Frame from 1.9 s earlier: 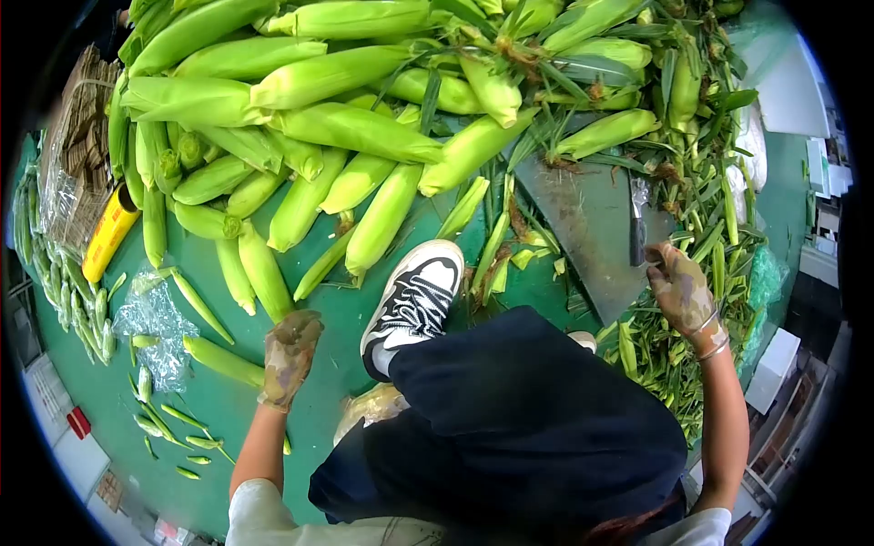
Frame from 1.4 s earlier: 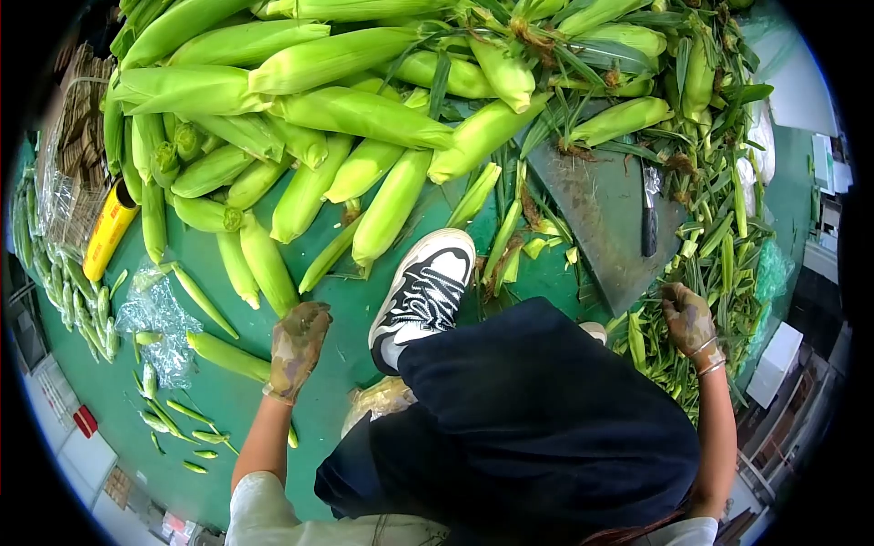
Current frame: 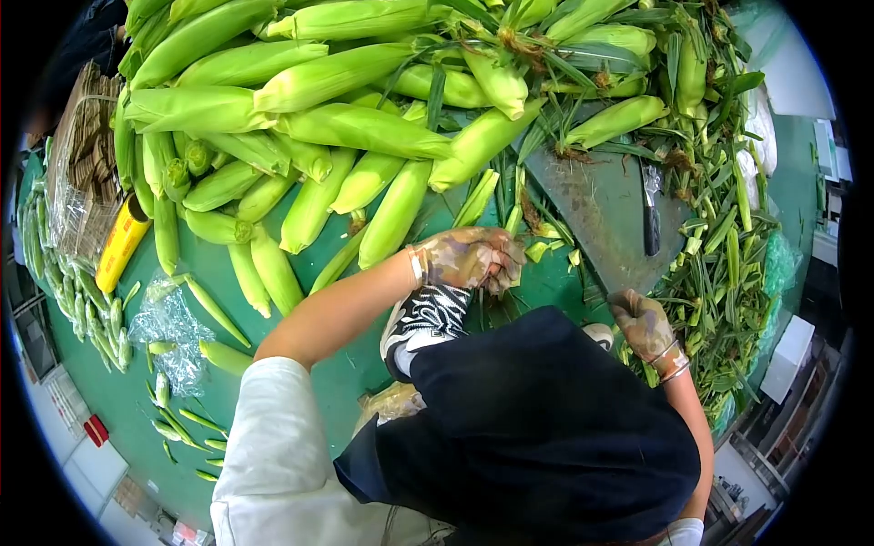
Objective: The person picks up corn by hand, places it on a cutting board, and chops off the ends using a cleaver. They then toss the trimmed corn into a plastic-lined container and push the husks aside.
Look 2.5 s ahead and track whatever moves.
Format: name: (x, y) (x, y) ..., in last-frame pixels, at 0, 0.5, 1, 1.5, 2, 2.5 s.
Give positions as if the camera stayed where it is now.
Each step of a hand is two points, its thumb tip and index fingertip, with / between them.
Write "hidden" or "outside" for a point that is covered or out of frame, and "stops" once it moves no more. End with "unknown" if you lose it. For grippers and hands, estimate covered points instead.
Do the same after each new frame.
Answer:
steel cleaver with dark handle: (651, 207) (651, 207) (651, 207) (653, 204) (650, 191) (643, 257)
left hand: (504, 236)/(521, 265) (200, 235)/(221, 242) (284, 216)/(274, 198) (290, 260)/(281, 243) (255, 283)/(247, 272) (496, 180)/(489, 147)
right hand: (619, 310)/(615, 301) (699, 312)/(694, 301) (713, 343)/(710, 344) (655, 249)/(669, 241) (649, 231)/(661, 217) (644, 316)/(646, 316)

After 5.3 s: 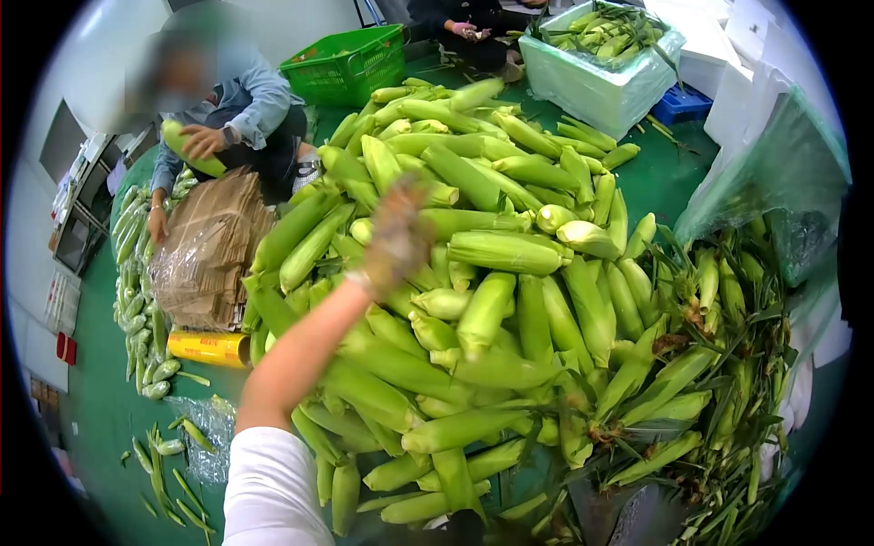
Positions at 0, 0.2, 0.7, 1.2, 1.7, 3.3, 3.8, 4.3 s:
steel cleaver with dark handle: (639, 519) (639, 524) (644, 521) (653, 532) hidden hidden outside outside
corn ear in light green husk: (655, 457) (655, 457) (655, 457) (655, 457) (655, 457) (655, 457) (655, 457) (674, 452)
trimmed corn ear with ridged husk: (508, 251) (516, 254) (446, 196) hidden hidden hidden hidden hidden
left hand: (434, 226)/(433, 190) (516, 290)/(533, 243) (409, 167)/(417, 155) (372, 274)/(364, 237) (507, 469)/(528, 432) (471, 478)/(476, 468) (612, 539)/(613, 523) (647, 477)/(652, 454)
right hand: (616, 538)/(623, 543) (615, 540)/(622, 544) outside outside unknown

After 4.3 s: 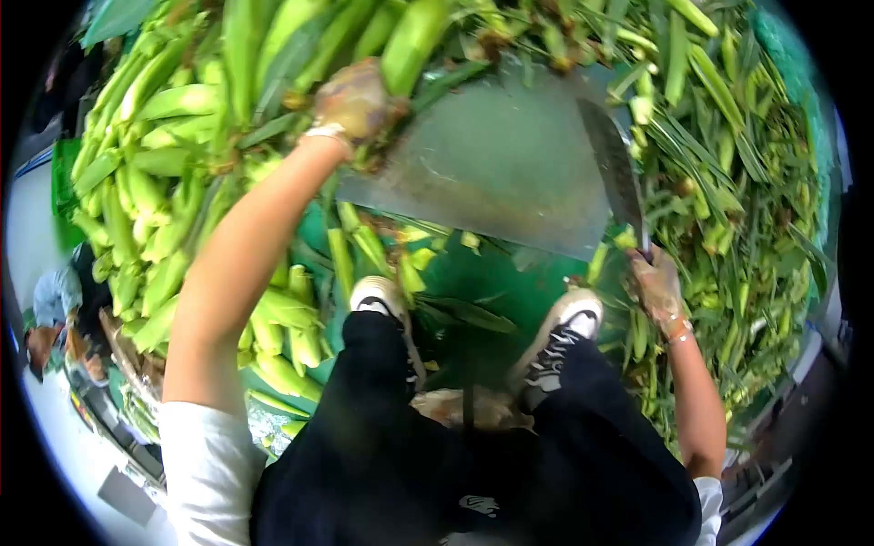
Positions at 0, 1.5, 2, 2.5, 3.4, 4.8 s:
steel cleaver with dark handle: (615, 167) (618, 160) (649, 126) (654, 144) (748, 115) (804, 222)
corn ear in light green husk: (414, 44) (512, 148) (508, 148) (506, 143) (501, 162) hidden
left hand: (402, 102)/(376, 77) (461, 194)/(443, 157) (465, 203)/(445, 168) (500, 192)/(536, 192) (468, 172)/(477, 151) (228, 117)/(230, 122)
right hand: (627, 252)/(626, 254) (627, 245)/(629, 254) (633, 226)/(635, 237) (645, 221)/(645, 237) (670, 245)/(648, 242) (777, 261)/(770, 254)

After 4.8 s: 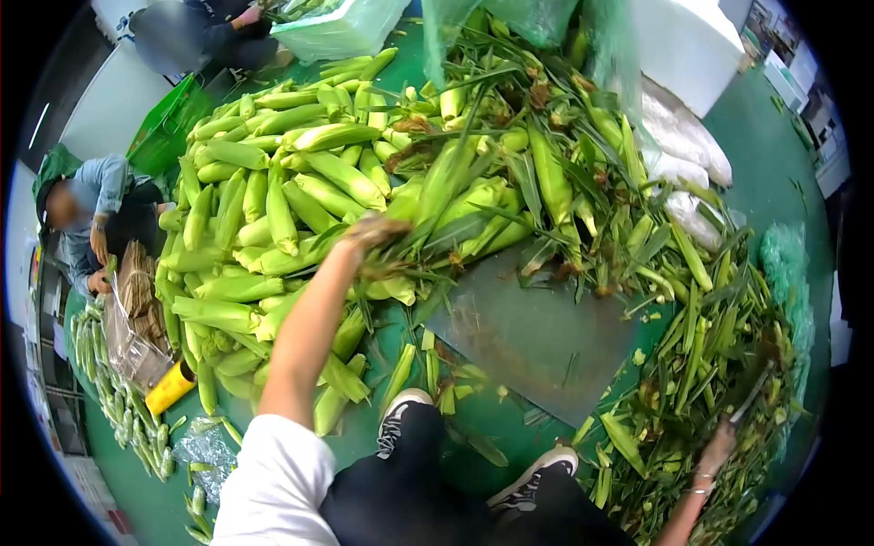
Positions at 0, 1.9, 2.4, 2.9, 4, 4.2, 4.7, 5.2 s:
steel cleaver with dark handle: (751, 389) (669, 366) (714, 325) (645, 323) (620, 363) (613, 374) (606, 369) (624, 369)
plump corn ear with leafy tip: (462, 212) (537, 311) (560, 342) (504, 336) hidden hidden hidden hidden
short pale green corn ear: (392, 287) hidden hidden hidden (401, 276) (362, 304) hidden hidden
long corn ear in green husk: (440, 184) (440, 184) (440, 184) (440, 184) (440, 184) (440, 184) (438, 196) (572, 304)
left hand: (406, 229)/(395, 231) (527, 362)/(535, 363) (555, 360)/(551, 332) (504, 354)/(505, 327) (397, 258)/(394, 263) (344, 302)/(356, 299) (406, 203)/(390, 197) (517, 330)/(510, 300)
right hand: (724, 421)/(721, 420) (645, 397)/(639, 407) (646, 392)/(641, 400) (605, 393)/(606, 402) (607, 417)/(605, 424) (606, 427)/(606, 432) (595, 426)/(595, 433) (608, 424)/(609, 429)

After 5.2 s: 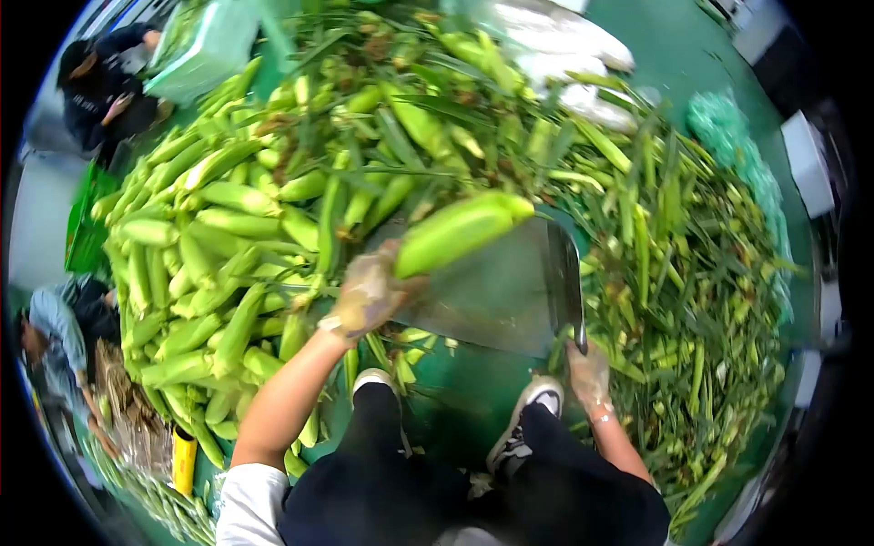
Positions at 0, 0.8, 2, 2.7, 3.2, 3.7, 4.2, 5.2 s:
steel cleaver with dark handle: (565, 280) (643, 195) (571, 272) (569, 282) (676, 219) (632, 199) (596, 267) (596, 266)
long corn ear in green husk: (460, 232) (501, 283) (288, 265) hidden hidden hidden hidden hidden
thick corn ear in green husk: hidden hidden hidden (341, 239) (492, 277) (499, 262) (468, 262) (481, 284)
left hand: (416, 279)/(400, 251) (484, 317)/(465, 316) (286, 302)/(260, 271) (339, 298)/(326, 274) (438, 289)/(446, 275) (450, 292)/(449, 273) (498, 304)/(492, 298) (478, 314)/(465, 278)
right hand: (569, 342)/(574, 347) (598, 292)/(600, 303) (577, 323)/(582, 332) (574, 334)/(576, 344) (604, 310)/(601, 317) (604, 295)/(608, 310) (591, 311)/(589, 323) (582, 320)/(584, 335)

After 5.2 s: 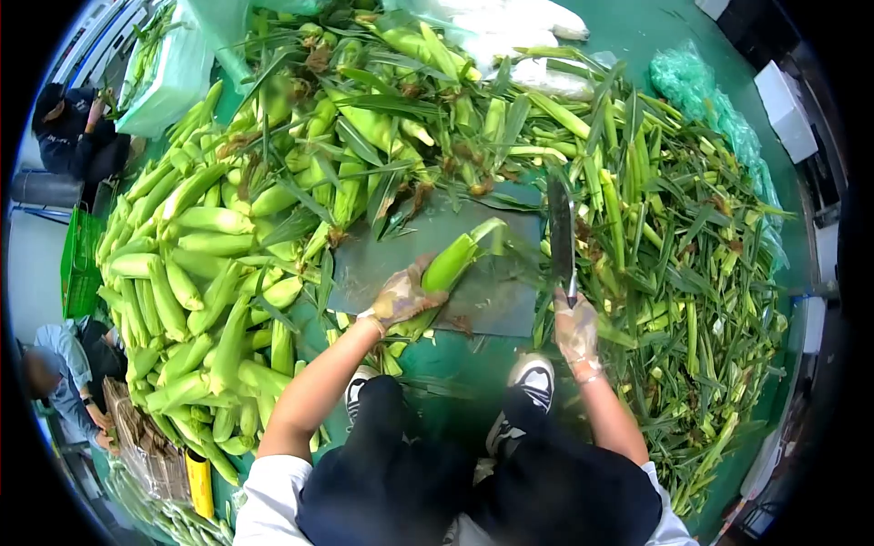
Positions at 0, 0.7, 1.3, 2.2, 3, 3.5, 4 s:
steel cleaver with dark handle: (561, 235) (630, 194) (506, 241) (595, 159) (587, 174) (560, 214) (512, 268)
thick corn ear in green husk: (447, 269) (372, 294) hidden hidden hidden hidden hidden
tapered corn ear in green husk: (350, 192) (350, 192) (350, 192) (452, 263) (461, 265) (266, 303) hidden
left hand: (446, 298)/(431, 264) (327, 282)/(338, 275) (245, 214)/(233, 203) (406, 294)/(399, 274) (438, 271)/(433, 253) (283, 320)/(266, 286) (275, 249)/(261, 237)
right hand: (554, 291)/(560, 306) (586, 251)/(594, 258) (530, 301)/(539, 300) (567, 263)/(578, 272) (554, 282)/(561, 291) (561, 283)/(566, 285) (527, 326)/(534, 324)

